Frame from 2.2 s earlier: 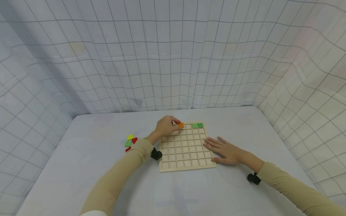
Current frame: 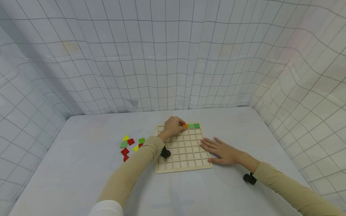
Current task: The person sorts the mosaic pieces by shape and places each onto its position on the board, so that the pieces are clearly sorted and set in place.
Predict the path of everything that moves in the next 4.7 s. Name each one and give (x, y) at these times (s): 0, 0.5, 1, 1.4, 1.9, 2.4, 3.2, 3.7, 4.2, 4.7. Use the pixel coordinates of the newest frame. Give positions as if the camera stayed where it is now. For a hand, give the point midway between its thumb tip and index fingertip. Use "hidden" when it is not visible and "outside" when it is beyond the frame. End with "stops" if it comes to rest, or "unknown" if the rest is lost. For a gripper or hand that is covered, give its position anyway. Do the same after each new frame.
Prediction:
left hand: (181, 126) (181, 127) (178, 126) (172, 126) (163, 125) (154, 127) (139, 133) (134, 139) stops

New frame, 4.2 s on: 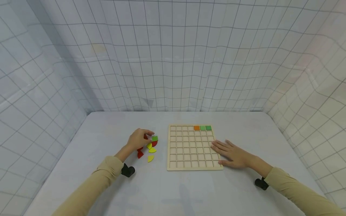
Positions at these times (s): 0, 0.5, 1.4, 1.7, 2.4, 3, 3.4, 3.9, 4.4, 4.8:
lime green square tile: (155, 139) (155, 139) (155, 137) (155, 137) (155, 137) (157, 135) (160, 133) (168, 131) (175, 129) (181, 128)
left hand: (148, 137) (149, 138) (150, 136) (149, 137) (149, 137) (151, 136) (155, 133) (163, 132) (170, 129) (175, 128)

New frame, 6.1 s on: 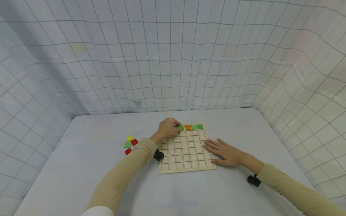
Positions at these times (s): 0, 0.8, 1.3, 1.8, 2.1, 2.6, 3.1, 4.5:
left hand: (175, 127) (177, 127) (177, 127) (177, 128) (175, 127) (170, 127) (160, 127) (134, 135)

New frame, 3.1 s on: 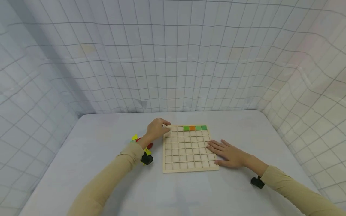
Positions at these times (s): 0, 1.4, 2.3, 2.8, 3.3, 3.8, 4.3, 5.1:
red square tile: (138, 139) (138, 139) (138, 139) (139, 140) (139, 140) (139, 139) (142, 135) (157, 133)
left hand: (165, 127) (140, 134) (134, 140) (133, 141) (133, 141) (133, 140) (137, 136) (152, 133)

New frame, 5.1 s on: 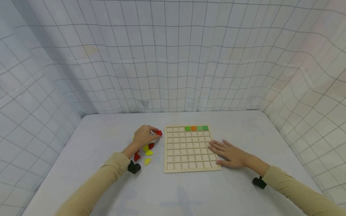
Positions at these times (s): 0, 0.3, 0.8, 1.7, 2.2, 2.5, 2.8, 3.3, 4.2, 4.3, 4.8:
red square tile: (159, 133) (164, 132) (170, 131) (179, 129) stops
left hand: (154, 134) (159, 133) (165, 131) (174, 128) (176, 127) (176, 127) (176, 128) (176, 128) (163, 126) (161, 126) (153, 126)

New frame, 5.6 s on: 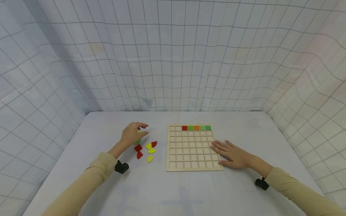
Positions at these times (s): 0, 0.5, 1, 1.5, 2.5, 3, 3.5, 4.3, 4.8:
light green square tile: (137, 142) (137, 142) (137, 142) (137, 142) (137, 142) (137, 142) (137, 141) (144, 136) (153, 132)
left hand: (143, 129) (136, 134) (131, 139) (131, 141) (132, 142) (131, 142) (131, 142) (138, 136) (147, 132)

